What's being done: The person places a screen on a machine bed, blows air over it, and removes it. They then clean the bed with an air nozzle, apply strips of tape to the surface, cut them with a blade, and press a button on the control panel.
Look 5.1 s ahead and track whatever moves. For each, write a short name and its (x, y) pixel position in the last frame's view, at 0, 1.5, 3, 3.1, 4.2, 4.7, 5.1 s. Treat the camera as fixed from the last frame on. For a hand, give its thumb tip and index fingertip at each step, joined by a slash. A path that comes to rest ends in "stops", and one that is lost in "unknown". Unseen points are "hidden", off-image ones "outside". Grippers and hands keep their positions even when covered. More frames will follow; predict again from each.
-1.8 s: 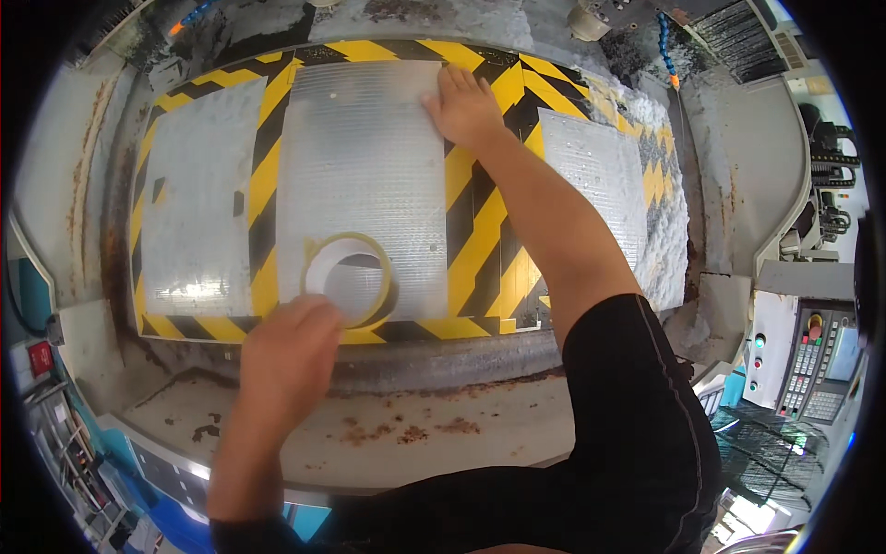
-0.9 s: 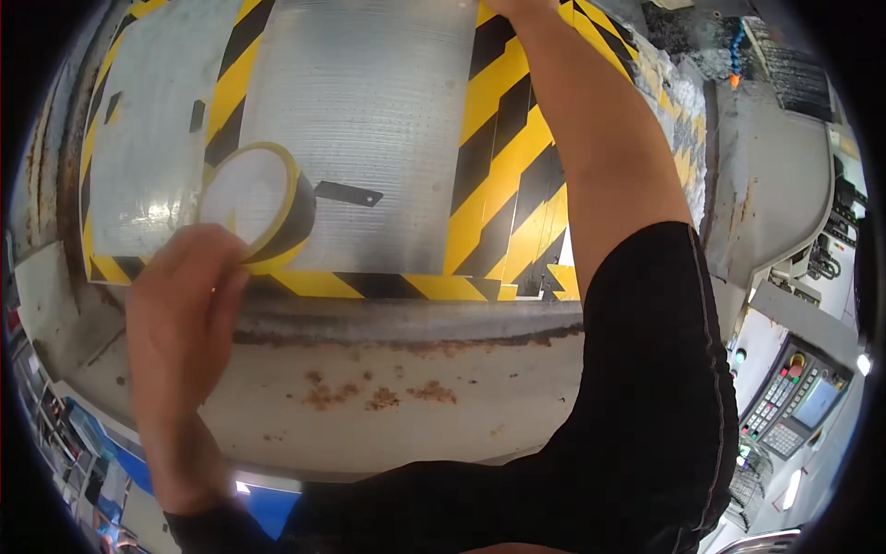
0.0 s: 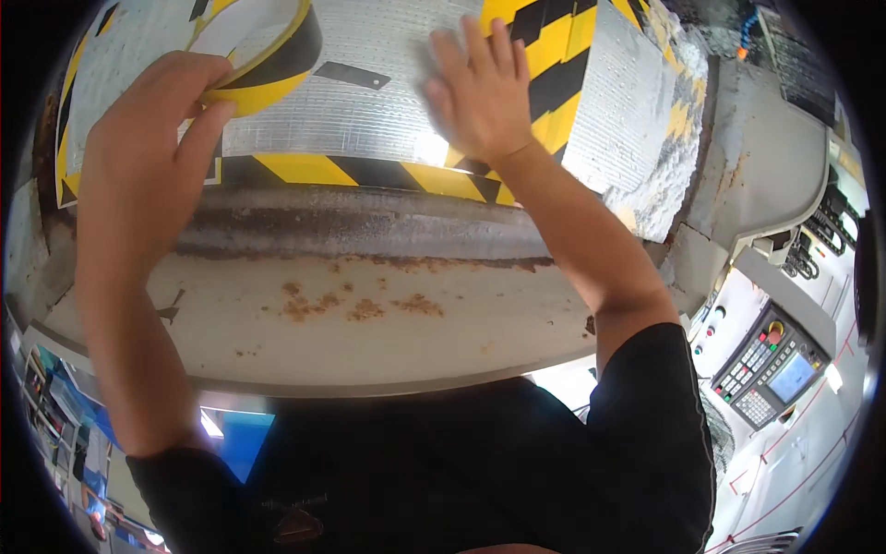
roll of yellow and black striped tape: (257, 48) (243, 50) (239, 39) (241, 41) (249, 40) (252, 45) (251, 48)
dark utility knife blade: (352, 75) (352, 75) outside outside outside outside outside
left hand: (210, 102)/(211, 66) (203, 120)/(208, 83) (205, 106)/(207, 73) (205, 107)/(208, 74) (214, 107)/(215, 78) stops
right hand: (431, 77)/(447, 32) outside outside outside outside outside outside

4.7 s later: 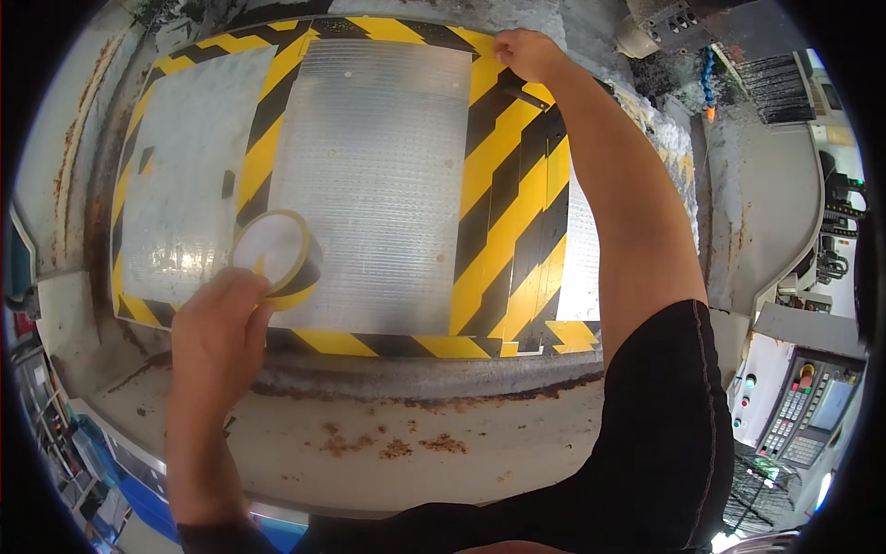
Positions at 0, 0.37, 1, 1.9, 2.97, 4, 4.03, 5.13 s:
roll of yellow and black striped tape: (277, 259) (277, 261) (278, 259) (277, 261) (280, 260) (397, 404) (397, 404) (324, 340)
left hand: (260, 309)/(260, 288) (262, 310)/(260, 288) (266, 311)/(265, 287) (261, 312)/(261, 289) (264, 311)/(264, 288) (368, 443)/(368, 435) (368, 443)/(368, 434) (302, 393)/(301, 383)
right hand: (500, 52)/(495, 47) (503, 52)/(502, 50) (499, 45)/(513, 42) (501, 47)/(509, 52) (506, 55)/(501, 47) (508, 49)/(497, 41) (509, 49)/(498, 40) (485, 249)/(481, 237)

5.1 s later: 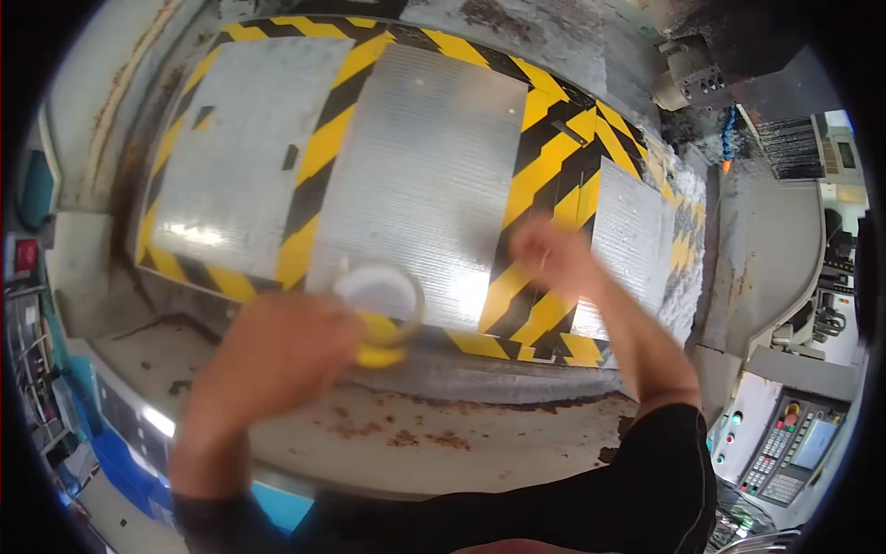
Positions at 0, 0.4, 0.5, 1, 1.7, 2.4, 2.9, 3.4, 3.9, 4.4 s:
roll of yellow and black striped tape: (377, 312) (359, 268) (357, 269) (386, 355) (238, 386) (277, 370) (288, 377) (327, 404) (425, 433) (436, 443)
red air blow gun: hidden (656, 461) (656, 461) (656, 461) (715, 447) (448, 154) (569, 254) (618, 479) stops
left hand: (344, 361)/(347, 350) (331, 302)/(335, 281) (335, 300)/(337, 278) (354, 380)/(358, 363) (217, 413)/(215, 394) (245, 409)/(248, 388) (253, 413)/(260, 393) (298, 443)/(301, 434) (256, 389)/(292, 353) (300, 379)/(334, 389)
right hand: (522, 257)/(520, 246) (435, 440)/(421, 433) (444, 441)/(435, 431) (609, 474)/(577, 477) (706, 456)/(698, 434) (429, 187)/(458, 192) (553, 297)/(554, 306) (573, 513)/(622, 509) (420, 459)/(457, 433) (436, 456)/(474, 429)

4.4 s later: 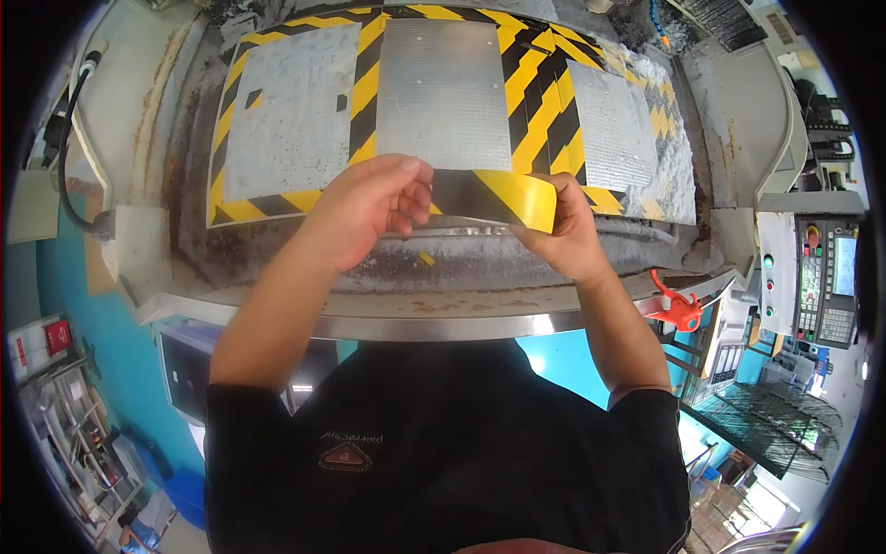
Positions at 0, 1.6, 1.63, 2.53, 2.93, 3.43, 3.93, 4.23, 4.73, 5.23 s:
roll of yellow and black striped tape: (507, 201) (476, 270) (476, 270) (493, 217) (479, 137) (555, 98) (529, 17) (523, 21) (522, 25) (517, 24)
left hand: (409, 161)/(428, 180) (383, 221)/(410, 225) (383, 222)/(410, 227) (431, 156)/(424, 170) (420, 109)/(412, 116) (359, 47)/(354, 56) (376, 15)/(370, 11) (379, 20)/(373, 16) (382, 26)/(376, 27) (380, 27)/(372, 27)
right hand: (511, 232)/(529, 191) (484, 290)/(502, 275) (484, 291)/(503, 276) (503, 277)/(498, 217) (498, 152)/(482, 126) (562, 88)/(550, 83) (529, 26)/(509, 4) (525, 29)/(504, 18) (525, 34)/(507, 28) (521, 33)/(504, 28)

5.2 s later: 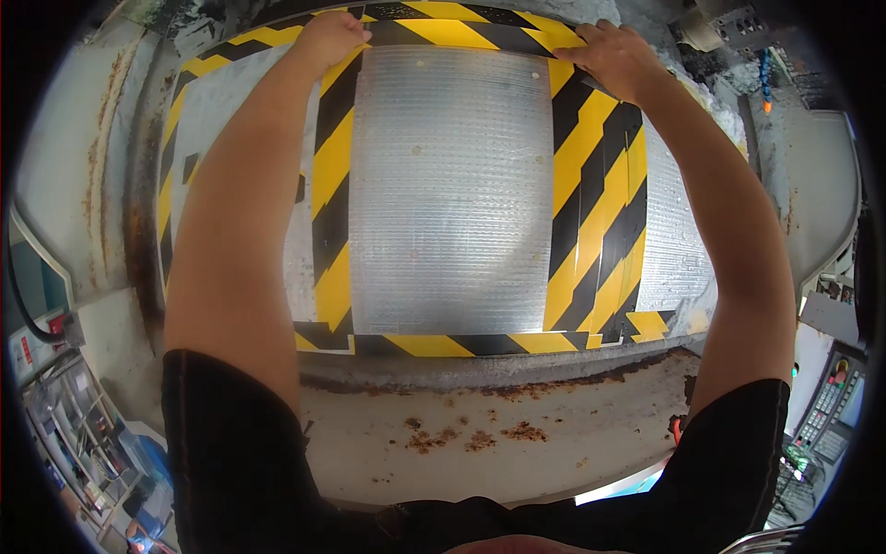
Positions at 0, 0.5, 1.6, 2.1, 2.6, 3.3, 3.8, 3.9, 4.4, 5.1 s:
roll of yellow and black striped tape: (581, 44) (589, 43) (580, 44) (611, 50) (611, 50) (611, 50) (611, 50) (611, 50) (611, 50) (609, 42)
dark utility knife blade: (598, 86) hidden hidden (604, 88) (614, 93) (620, 84) (565, 53) (562, 50) (564, 53) (579, 173)
left hand: (369, 33)/(359, 32) (368, 33)/(360, 33) (569, 76)/(554, 36) (400, 44)/(381, 18) (424, 67)/(382, 38) (557, 93)/(549, 36) (505, 89)/(499, 48) (455, 81)/(447, 37) (409, 68)/(385, 29) (431, 98)/(431, 71)
right hand: (586, 60)/(559, 47) (581, 59)/(547, 44) (592, 55)/(573, 35) (605, 91)/(609, 80) (607, 102)/(613, 96) (578, 87)/(585, 64) (544, 61)/(551, 59) (542, 59)/(549, 56) (547, 59)/(555, 55) (630, 29)/(626, 18)

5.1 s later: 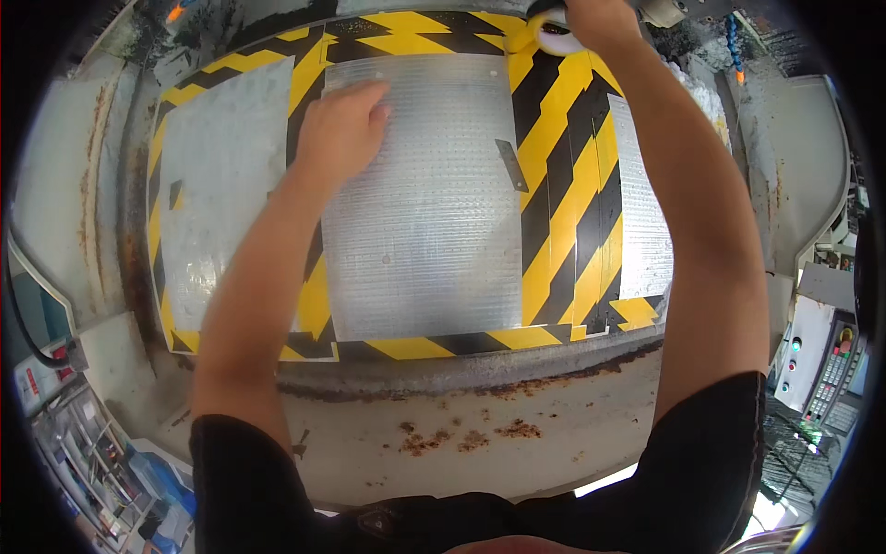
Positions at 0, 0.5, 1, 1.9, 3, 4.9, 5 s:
roll of yellow and black striped tape: (558, 28) (499, 87) (496, 209) (394, 227) (380, 230) (343, 401) (348, 394)
crumpled yellow and black tape offcut: (521, 47) (521, 47) (521, 47) (521, 47) (510, 47) (485, 445) (485, 445)
left hand: (383, 107)/(381, 81) (384, 84)/(423, 97) (400, 210)/(406, 183) (348, 227)/(333, 228) (348, 224)/(330, 222) (294, 400)/(280, 408) (302, 399)/(286, 407)
right hand: (578, 12)/(573, 2) (537, 68)/(520, 25) (506, 226)/(511, 178) (458, 222)/(489, 161) (502, 44)/(509, 38) (490, 198)/(520, 143) (490, 176)/(518, 124)

